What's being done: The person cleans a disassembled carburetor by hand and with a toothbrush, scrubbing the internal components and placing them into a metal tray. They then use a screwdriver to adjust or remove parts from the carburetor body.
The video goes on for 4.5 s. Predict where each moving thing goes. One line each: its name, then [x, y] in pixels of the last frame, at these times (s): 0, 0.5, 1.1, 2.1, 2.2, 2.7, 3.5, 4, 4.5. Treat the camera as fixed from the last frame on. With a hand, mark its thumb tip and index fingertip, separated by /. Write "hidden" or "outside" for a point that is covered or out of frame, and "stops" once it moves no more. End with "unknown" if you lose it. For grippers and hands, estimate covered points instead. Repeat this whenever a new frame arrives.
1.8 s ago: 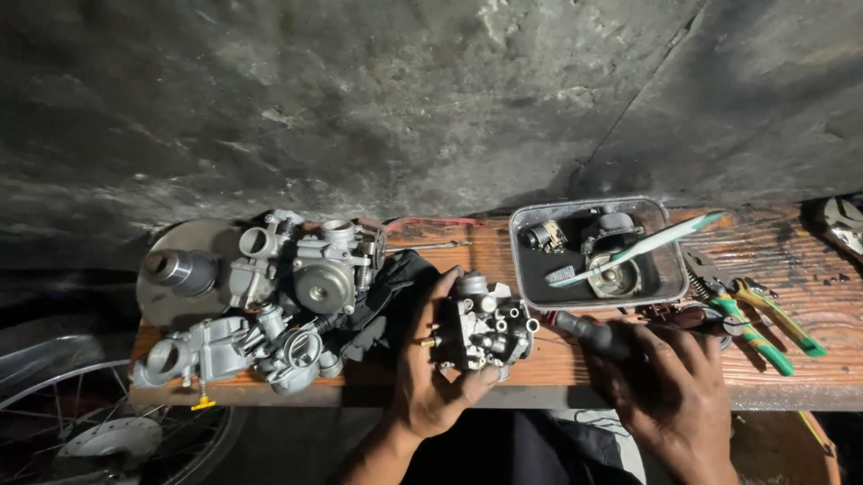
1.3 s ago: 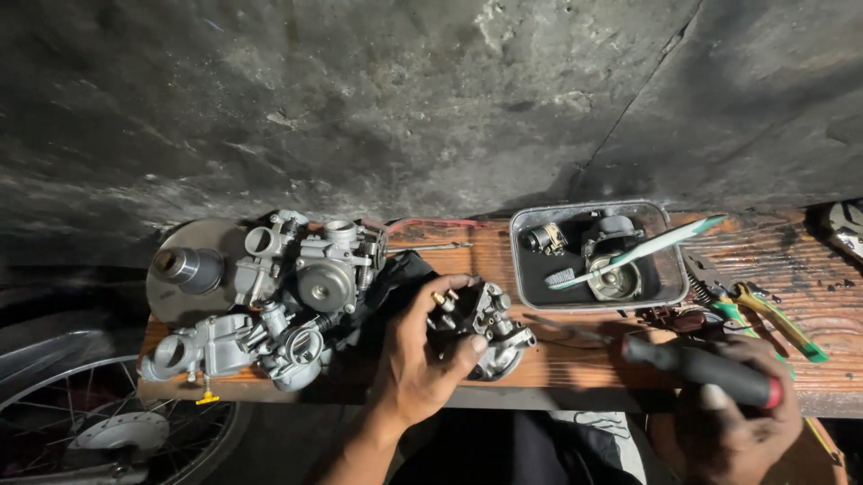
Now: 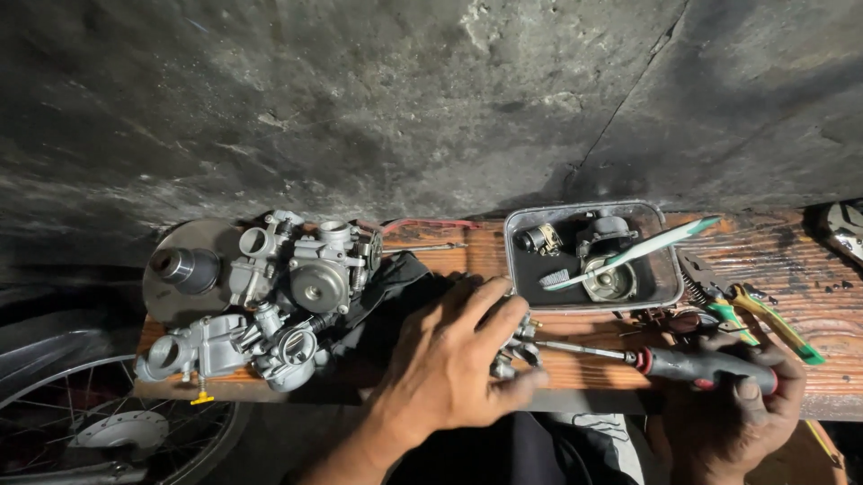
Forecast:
left hand: [546, 376]/[521, 309] [533, 364]/[519, 316] [537, 354]/[517, 319] [525, 339]/[514, 308] [525, 342]/[512, 303] [528, 347]/[514, 310] stops
right hand: [745, 381]/[756, 364] [731, 380]/[745, 358] [732, 379]/[736, 356] [732, 372]/[728, 354] [727, 386]/[738, 356] [739, 385]/[725, 360] [749, 381]/[725, 358] [741, 379]/[726, 348] [749, 379]/[728, 355]

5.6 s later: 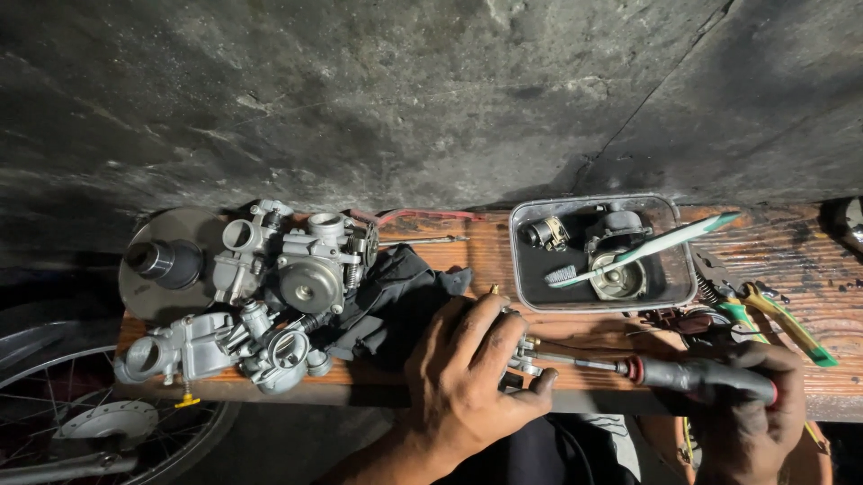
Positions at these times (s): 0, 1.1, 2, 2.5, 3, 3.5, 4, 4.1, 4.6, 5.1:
right hand: [752, 398]/[740, 365] [749, 399]/[745, 361] [749, 394]/[743, 361] [761, 393]/[740, 361] [765, 399]/[741, 359] [765, 392]/[746, 358] [702, 387]/[752, 348] [784, 416]/[747, 357] [744, 413]/[755, 355] [715, 419]/[753, 363]

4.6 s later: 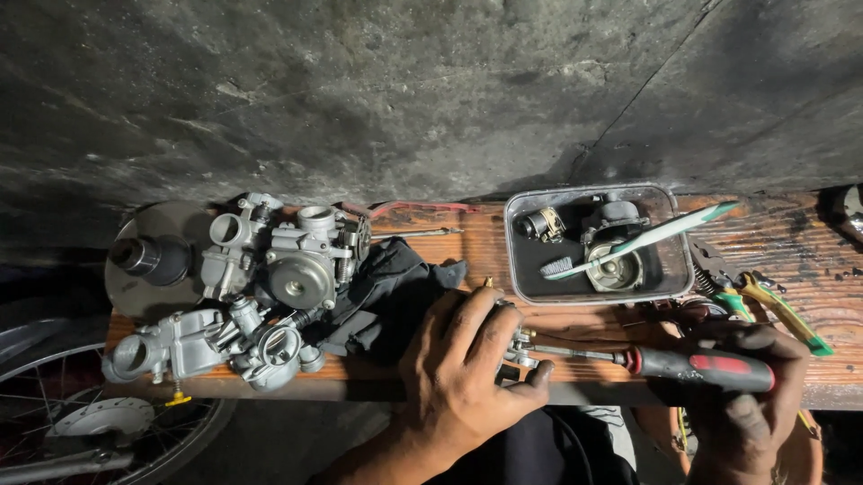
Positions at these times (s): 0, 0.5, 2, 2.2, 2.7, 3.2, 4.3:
carburetor body with brass fittings: [504, 339] [505, 338] [503, 346] [501, 348] [492, 353] [481, 347] [476, 345]
black and red screwdriver: [655, 362] [656, 366] [577, 338] [579, 342] [579, 340] [544, 337] [544, 337]
small metal carburetor cover: hidden hidden hidden hidden [508, 365] [506, 360] [563, 333]
right hand: [740, 402]/[752, 344] [712, 409]/[750, 352] [603, 378]/[639, 355] [614, 385]/[648, 361] [615, 386]/[646, 359] [553, 383]/[578, 358] [563, 353]/[580, 310]

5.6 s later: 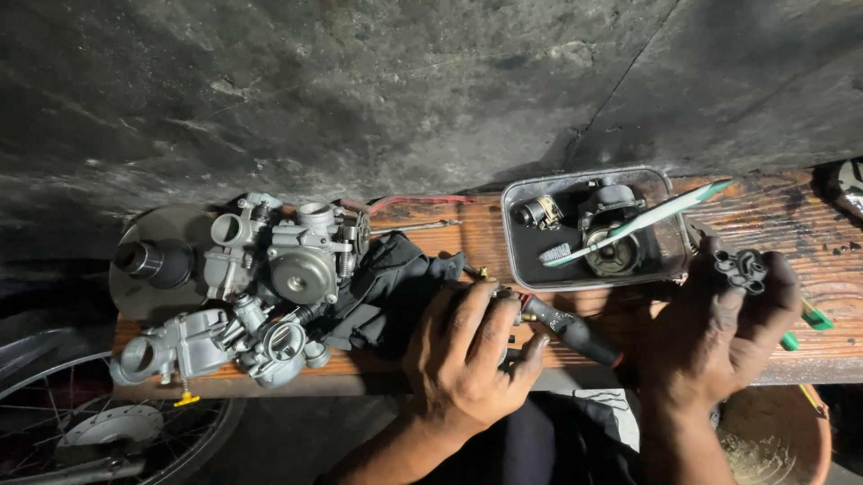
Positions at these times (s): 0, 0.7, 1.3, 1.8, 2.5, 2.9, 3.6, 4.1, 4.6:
carburetor body with brass fittings: [491, 321] [486, 321] [483, 324] [487, 318] [486, 323] [488, 332] [480, 325] [475, 314] [473, 314]
black and red screwdriver: [553, 319] [553, 319] [553, 319] [553, 319] [553, 319] [556, 322] [587, 335] [620, 346] [633, 351]
small metal carburetor cover: [739, 271] [701, 275] [593, 264] [529, 257] stops
left hand: [538, 326]/[513, 300] [531, 329]/[514, 297] [527, 329]/[512, 303] [533, 326]/[513, 300] [536, 330]/[513, 302] [540, 354]/[515, 293] [507, 356]/[469, 285] [523, 342]/[452, 278] [505, 365]/[453, 277]
right hand: [736, 296]/[768, 269] [694, 296]/[750, 270] [566, 284]/[588, 233] [637, 347]/[617, 325] [633, 312]/[643, 298] [567, 360]/[592, 316] [615, 363]/[635, 333] [659, 365]/[672, 337] [681, 373]/[682, 347]

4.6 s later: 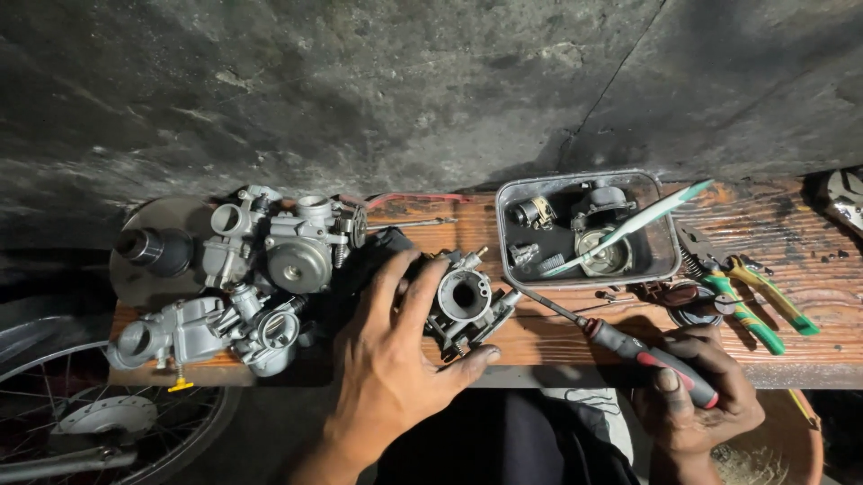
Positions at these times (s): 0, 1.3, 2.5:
carburetor body with brass fittings: [465, 304] [439, 303] [452, 291]
black and red screwdriver: [618, 341] [634, 345] [640, 349]
left hand: [495, 355]/[447, 267] [460, 349]/[437, 293] [461, 330]/[491, 251]
right hand: [669, 370]/[671, 346] [700, 374]/[701, 356] [718, 381]/[706, 363]

